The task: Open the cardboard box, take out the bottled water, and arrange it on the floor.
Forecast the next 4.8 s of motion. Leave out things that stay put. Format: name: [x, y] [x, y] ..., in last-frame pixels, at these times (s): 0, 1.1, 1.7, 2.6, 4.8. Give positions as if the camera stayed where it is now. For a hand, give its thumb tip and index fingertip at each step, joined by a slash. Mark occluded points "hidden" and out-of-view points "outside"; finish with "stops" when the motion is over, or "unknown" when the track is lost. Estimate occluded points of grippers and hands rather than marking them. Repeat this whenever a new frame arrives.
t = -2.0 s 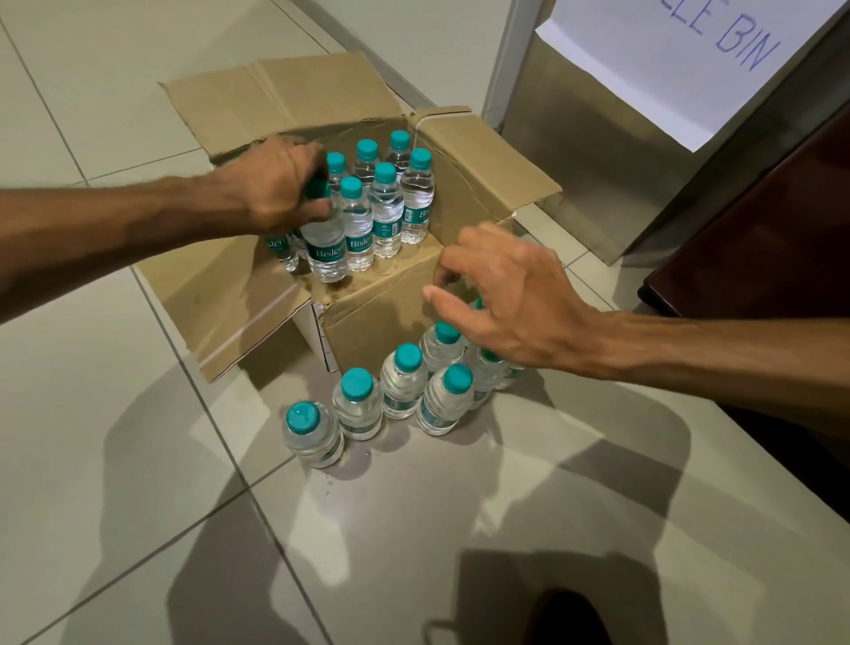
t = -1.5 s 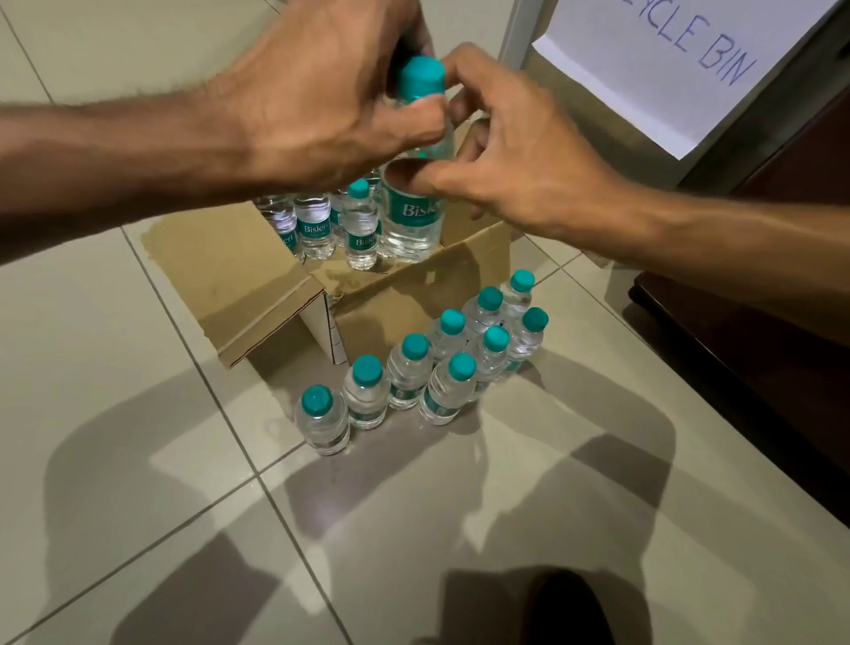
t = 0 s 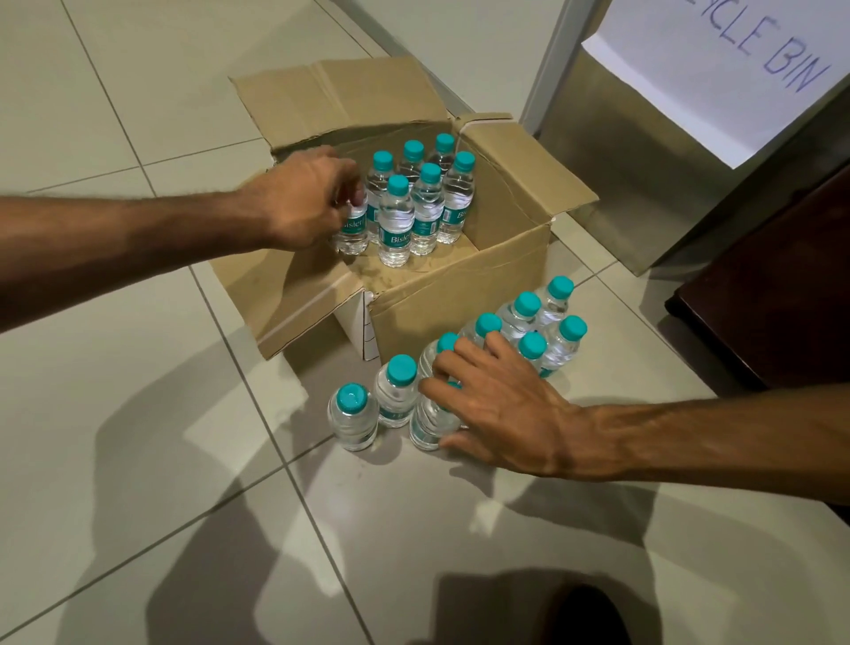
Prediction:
small water bottle with teal cap: [394, 222] [404, 200] [434, 299] [391, 448] [395, 441]
small water bottle with teal cap: [425, 210] [425, 210] [425, 210] [425, 210] [276, 377]
left hand: [352, 206]/[357, 201] [429, 163]/[409, 141] [497, 266]/[457, 232] [382, 272]/[371, 275] [266, 409]/[234, 381]
right hand: [437, 447]/[436, 388] [488, 300]/[490, 288] [414, 323]/[432, 253] [393, 475]/[409, 422] [237, 407]/[254, 352]

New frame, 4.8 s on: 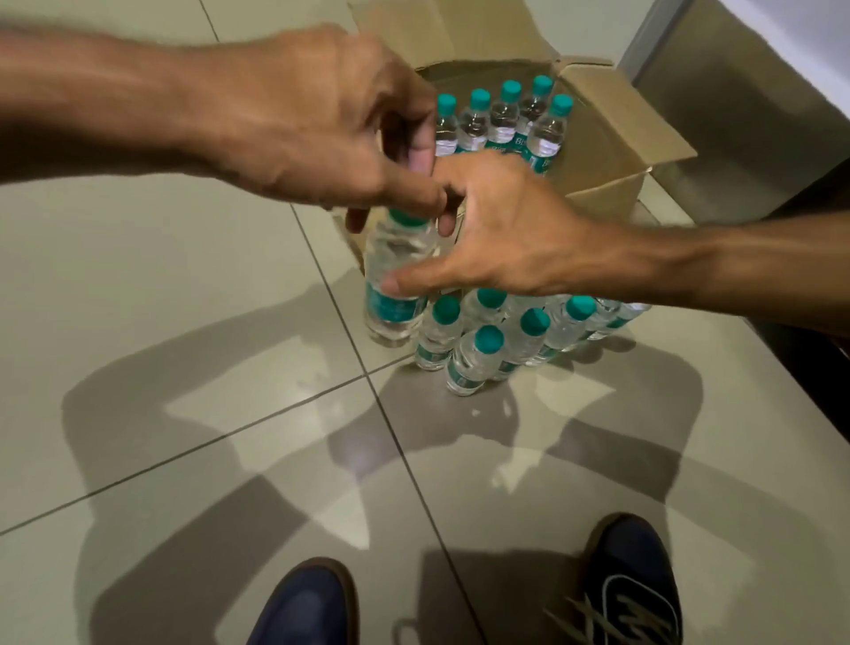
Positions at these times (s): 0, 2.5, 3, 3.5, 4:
small water bottle with teal cap: [398, 273] [393, 344] stops
right hand: [387, 278]/[410, 230] [521, 139]/[527, 113] unknown

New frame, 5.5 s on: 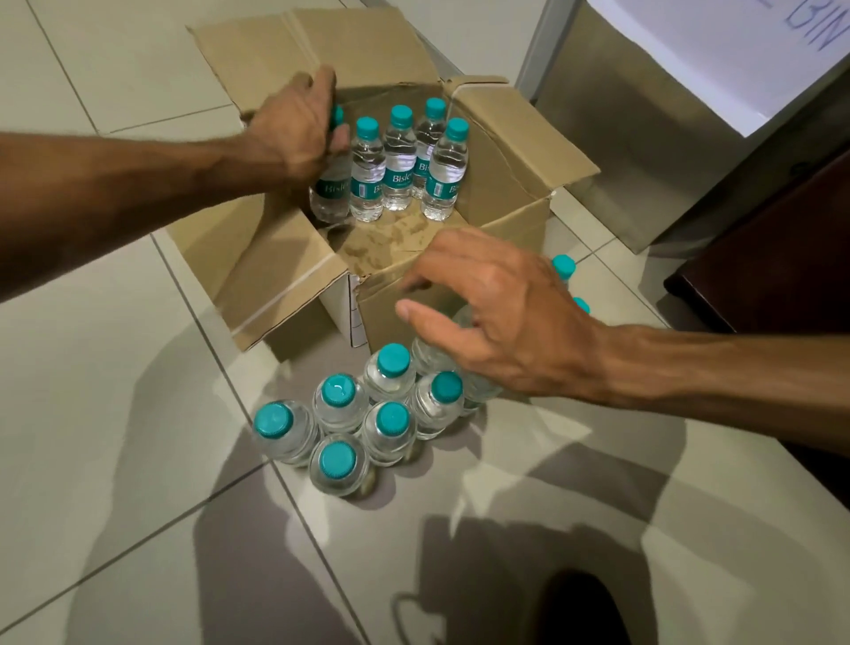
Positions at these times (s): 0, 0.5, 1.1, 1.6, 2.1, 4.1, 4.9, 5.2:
small water bottle with teal cap: hidden [430, 119] [581, 422] [520, 410] [523, 407] [529, 403] stops
small water bottle with teal cap: [446, 170] [446, 170] [446, 170] [446, 170] [446, 170] [580, 371] [480, 439] [476, 435]
right hand: [410, 290]/[420, 287] [435, 124]/[489, 67] [555, 438]/[595, 397] [502, 425]/[529, 382] [522, 430]/[549, 356] [594, 423]/[624, 327] [483, 466]/[506, 407] [482, 461]/[499, 404]

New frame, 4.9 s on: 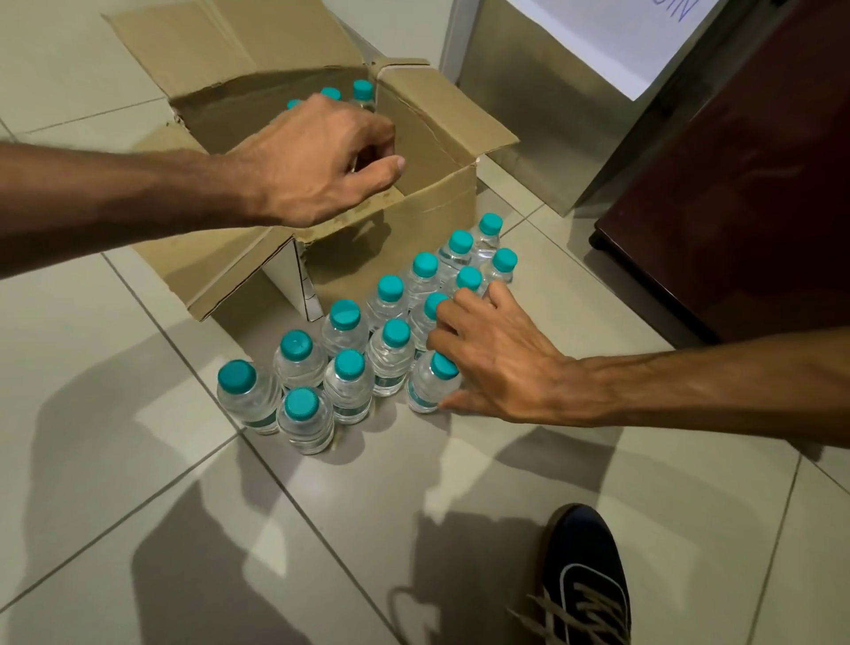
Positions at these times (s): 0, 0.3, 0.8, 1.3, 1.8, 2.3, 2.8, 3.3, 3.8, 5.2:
small water bottle with teal cap: [433, 380] [430, 378] [439, 358] stops
small water bottle with teal cap: [295, 105] [295, 105] [295, 105] [310, 156] [312, 160] [356, 101] [439, 145] [425, 364] [394, 412] [400, 400]
small water bottle with teal cap: [331, 94] [331, 94] [331, 94] [331, 94] [331, 94] [331, 94] [331, 94] [331, 94] [331, 94] [338, 131]
left hand: [403, 158]/[378, 171] [366, 148]/[342, 162] [375, 157]/[356, 162] [325, 122]/[309, 79] [319, 132]/[310, 111] [378, 45]/[353, 28] [510, 68]/[458, 45] [458, 262]/[436, 242] [404, 276]/[397, 227] [335, 114]/[330, 69]
right hand: [437, 399]/[451, 345] [436, 397]/[445, 345] [423, 365]/[433, 321] [399, 215]/[400, 163] [384, 212]/[391, 174] [404, 156]/[405, 119] [414, 159]/[426, 85] [414, 396]/[402, 320] [411, 436]/[391, 394] [364, 216]/[358, 166]

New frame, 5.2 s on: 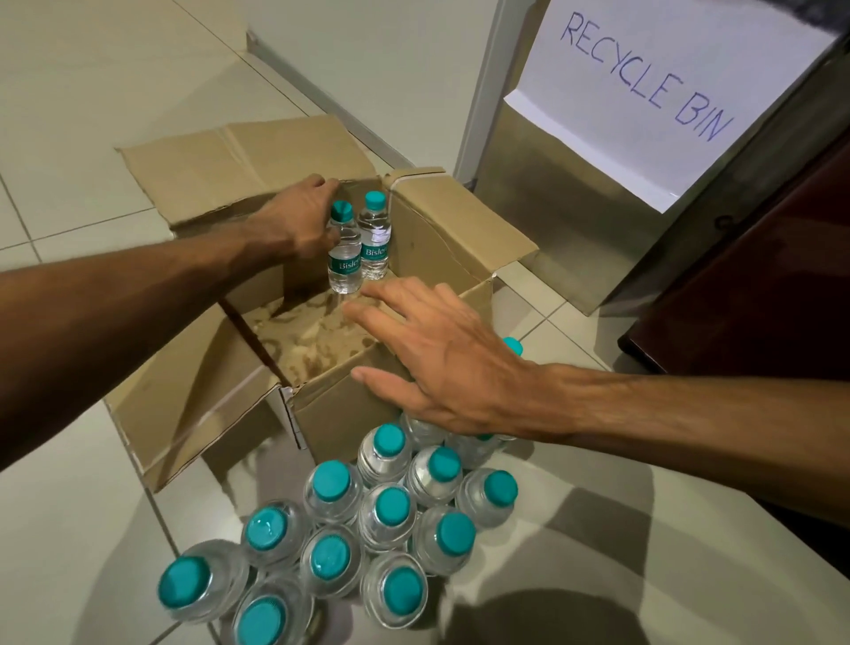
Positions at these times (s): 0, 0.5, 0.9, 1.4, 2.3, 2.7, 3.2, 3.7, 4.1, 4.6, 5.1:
small water bottle with teal cap: [344, 249] [343, 260] [350, 239] [404, 264] outside outside [332, 642] outside outside stops
left hand: [343, 230]/[340, 186] [351, 236]/[340, 209] [366, 199]/[347, 181] [459, 202]/[418, 159] [448, 320]/[402, 336] [400, 375]/[359, 372] [394, 383]/[366, 374] [377, 331]/[356, 336] [372, 268]/[359, 262] [388, 244]/[384, 188] [391, 229]/[390, 201]
right hand: [359, 365]/[357, 304] [377, 359]/[377, 310] [381, 321]/[386, 278] [378, 297]/[415, 203] outside outside/[306, 639] outside/[314, 635] outside/[303, 601] [365, 488]/[373, 423] [391, 438]/[388, 396] [397, 448]/[399, 411]

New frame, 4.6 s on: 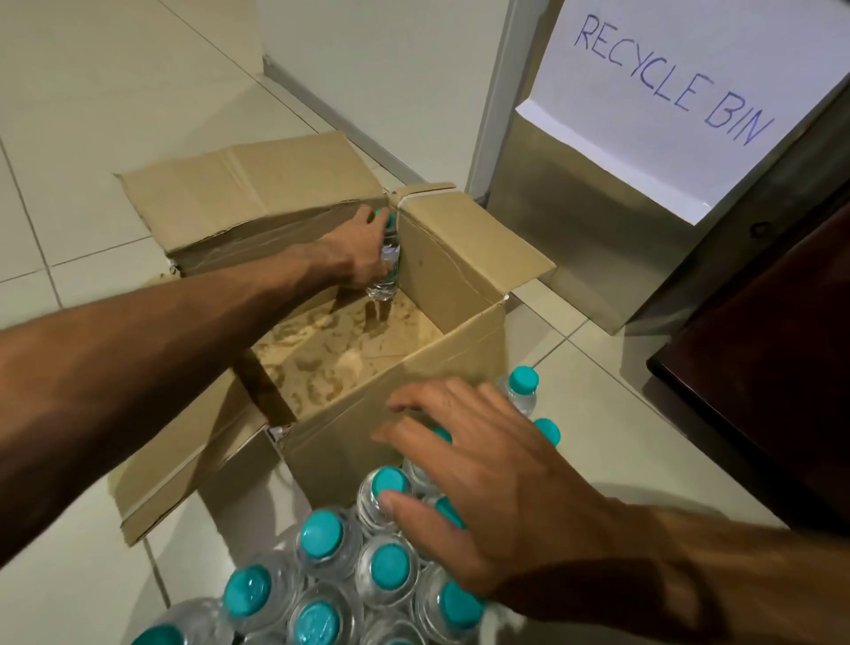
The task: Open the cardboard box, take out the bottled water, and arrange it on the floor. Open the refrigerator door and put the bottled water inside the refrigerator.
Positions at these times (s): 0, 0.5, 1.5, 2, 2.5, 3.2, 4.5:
small water bottle with teal cap: [385, 259] [383, 271] [215, 412] hidden outside [577, 549] [580, 565]
left hand: [394, 265]/[390, 207] [397, 250]/[396, 220] [331, 210]/[262, 174] unknown
right hand: [384, 495]/[383, 442] [388, 510]/[393, 462] [244, 439]/[309, 259] outside/[57, 597] [618, 625]/[691, 506] [549, 548]/[562, 490] [661, 536]/[652, 456]

